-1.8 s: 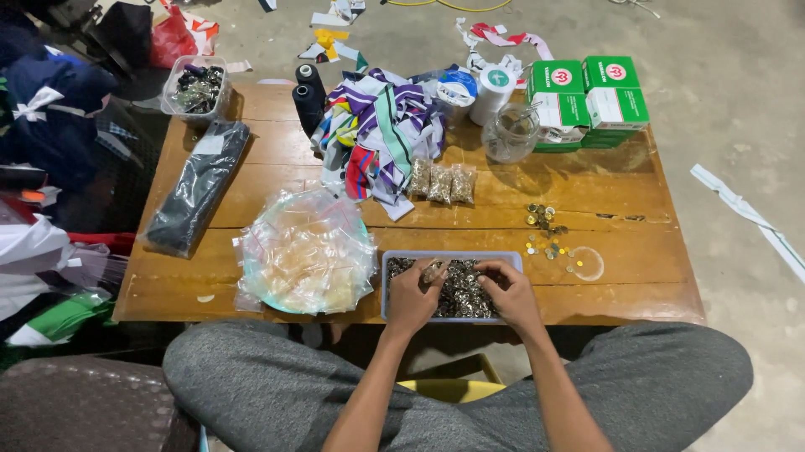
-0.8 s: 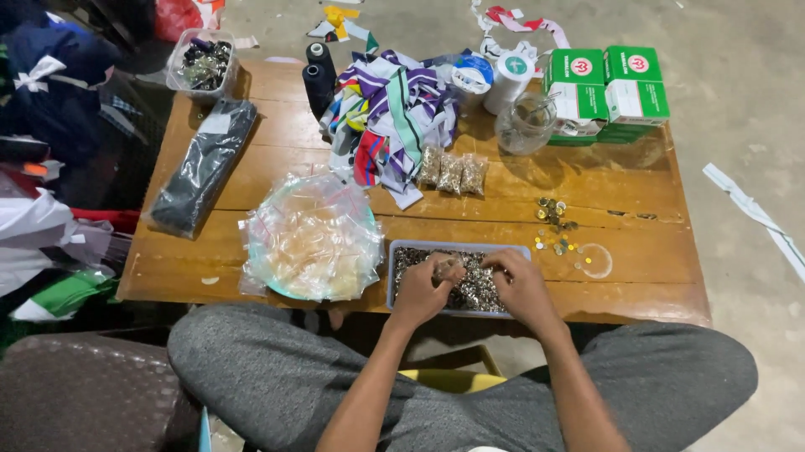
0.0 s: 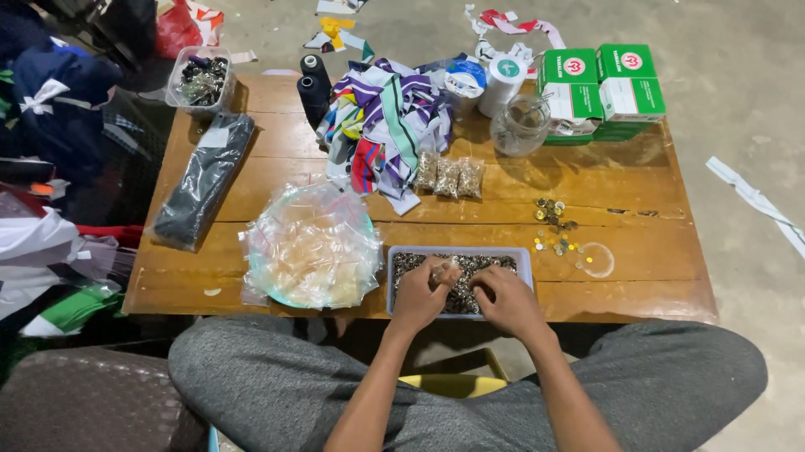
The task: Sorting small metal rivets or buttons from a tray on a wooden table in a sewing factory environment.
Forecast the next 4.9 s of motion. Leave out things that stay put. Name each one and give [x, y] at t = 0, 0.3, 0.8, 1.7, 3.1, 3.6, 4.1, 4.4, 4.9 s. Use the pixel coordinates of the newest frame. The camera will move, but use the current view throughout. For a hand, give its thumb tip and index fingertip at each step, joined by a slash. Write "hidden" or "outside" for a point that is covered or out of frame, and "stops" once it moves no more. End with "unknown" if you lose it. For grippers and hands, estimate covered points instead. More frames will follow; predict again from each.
left hand: [459, 270]/[452, 273] [461, 271]/[453, 274] [461, 271]/[453, 274] [462, 281]/[456, 272] [464, 291]/[465, 268] [452, 289]/[458, 273] [460, 286]/[459, 277] [452, 281]/[457, 276] [451, 282]/[458, 269]
right hand: [477, 292]/[471, 283] [475, 296]/[464, 282] [471, 290]/[470, 281] [475, 266]/[468, 255] [467, 277]/[461, 271] [469, 273]/[462, 264] [462, 281]/[452, 271] stops

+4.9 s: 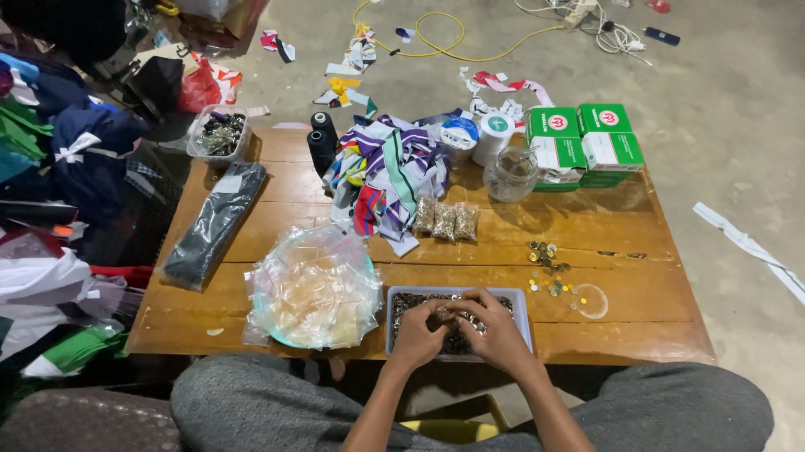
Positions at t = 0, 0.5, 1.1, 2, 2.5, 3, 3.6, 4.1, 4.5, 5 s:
left hand: [449, 320]/[456, 307] [446, 320]/[456, 309] [451, 324]/[458, 313] [455, 313]/[458, 302] [452, 307]/[448, 299] [453, 306]/[446, 293] [453, 306]/[448, 293] [453, 305]/[449, 292] [455, 305]/[450, 292] [456, 305]/[452, 298]
right hand: [458, 319]/[448, 307] [460, 317]/[451, 306] [462, 318]/[454, 305] [458, 330]/[453, 312] [473, 308]/[466, 300] [472, 308]/[473, 307] [467, 310]/[466, 303] [471, 306]/[466, 295] [461, 314]/[462, 309] [471, 307]/[464, 302]

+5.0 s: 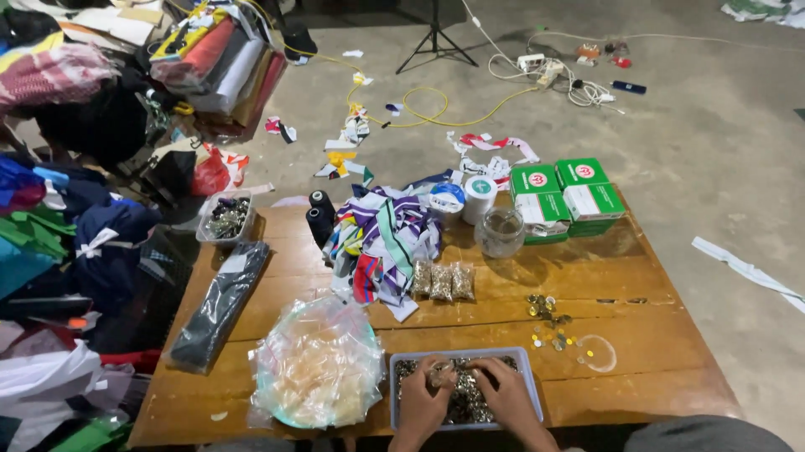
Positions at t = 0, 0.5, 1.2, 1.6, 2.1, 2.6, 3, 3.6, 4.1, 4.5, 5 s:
small clear plastic bag of metal rivets: [441, 375] [454, 386] [445, 382] [441, 378] [435, 379] [435, 378] [452, 387] [448, 390] [446, 393] [449, 395] [442, 377]
left hand: [456, 373]/[452, 366] [469, 387]/[459, 378] [462, 391]/[461, 377] [463, 387]/[450, 374] [448, 380]/[446, 367] [450, 379]/[441, 362] [461, 400]/[455, 379] [459, 396]/[457, 380] [458, 400]/[462, 383] [461, 401]/[459, 383] [454, 382]/[447, 371]
right hand: [473, 372]/[466, 367] [469, 378]/[466, 366] [460, 387]/[455, 375] [471, 392]/[465, 379] [479, 383]/[474, 375] [475, 377]/[471, 367] [469, 381]/[463, 364] [456, 399]/[449, 379] [452, 405]/[440, 391] [456, 402]/[445, 389] [477, 369]/[477, 351]

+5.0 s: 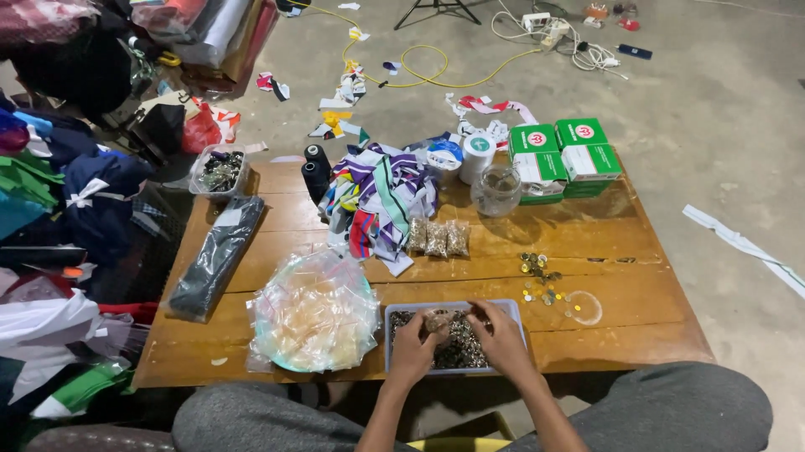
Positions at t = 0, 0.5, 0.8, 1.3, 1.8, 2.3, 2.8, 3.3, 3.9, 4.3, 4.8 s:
small clear plastic bag of metal rivets: [435, 324] [431, 325] [431, 326] [433, 328] [442, 333] [442, 333] [433, 327] [417, 319] [418, 320] [427, 323] [438, 329]
left hand: [447, 328]/[441, 319] [448, 323]/[432, 332] [447, 325]/[438, 324] [449, 324]/[440, 327] [458, 337]/[448, 329] [457, 342]/[452, 329] [451, 330]/[443, 325] [430, 314]/[429, 315] [433, 313]/[432, 317] [437, 323]/[431, 324] [453, 333]/[444, 323]
right hand: [469, 317]/[470, 302] [462, 338]/[453, 326] [464, 328]/[458, 322] [465, 323]/[466, 322] [464, 319]/[468, 321] [457, 328]/[448, 313] [470, 323]/[465, 314] [453, 334]/[448, 323] [456, 329]/[452, 320] [459, 326]/[455, 318] [457, 317]/[446, 308]

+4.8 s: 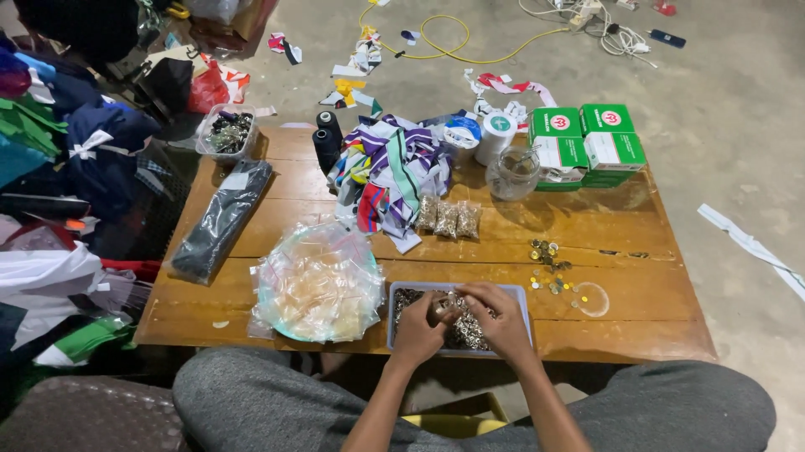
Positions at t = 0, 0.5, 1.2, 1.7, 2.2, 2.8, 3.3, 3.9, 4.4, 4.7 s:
small clear plastic bag of metal rivets: [443, 309] [428, 301] [438, 304] [436, 304] [427, 300] [431, 299] [438, 307] [441, 308] [440, 310] [444, 315]
left hand: [459, 314]/[450, 303] [444, 297]/[438, 298] [447, 299]/[448, 296] [454, 301]/[448, 302] [439, 296]/[437, 299] [442, 298]/[441, 300] [453, 305]/[451, 305] [457, 305]/[452, 300] [458, 307]/[453, 299] [459, 322]/[455, 311]
right hand: [464, 298]/[454, 289] [455, 309]/[449, 297] [459, 301]/[463, 289] [476, 297]/[467, 286] [465, 322]/[461, 313] [476, 301]/[472, 295] [474, 297]/[468, 288] [475, 305]/[469, 300] [477, 300]/[468, 293] [452, 311]/[449, 304]

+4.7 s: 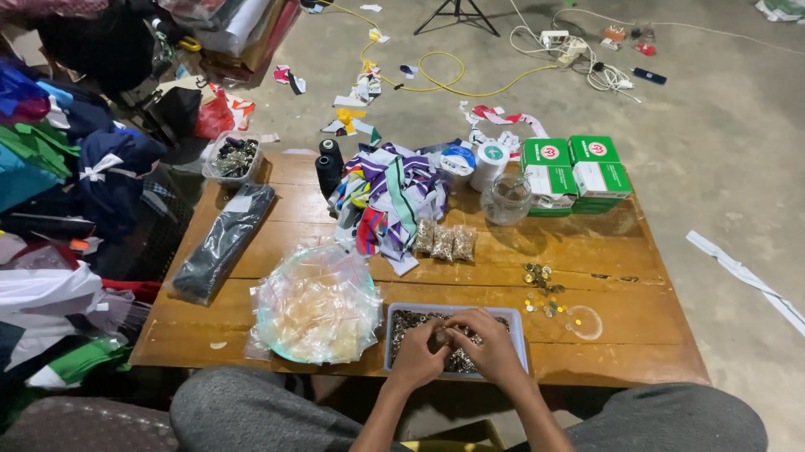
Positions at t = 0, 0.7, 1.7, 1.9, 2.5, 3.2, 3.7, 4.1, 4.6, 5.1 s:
small clear plastic bag of metal rivets: [441, 336] [441, 337] [442, 338] [444, 338] [444, 334] [424, 315] [422, 315] [428, 319] [441, 331] [435, 328]
left hand: [456, 343]/[452, 332] [450, 342]/[456, 330] [445, 349]/[455, 331] [445, 351]/[450, 324] [450, 344]/[458, 323] [440, 314]/[437, 314] [429, 312]/[429, 304] [440, 317]/[439, 310] [454, 342]/[451, 333] [449, 328]/[454, 329]
right hand: [448, 332]/[446, 326] [443, 343]/[434, 334] [454, 343]/[450, 328] [456, 342]/[447, 325] [466, 337]/[452, 320] [463, 341]/[457, 334] [449, 334]/[445, 326] [460, 327]/[465, 318] [458, 325]/[448, 316] [478, 330]/[455, 312]

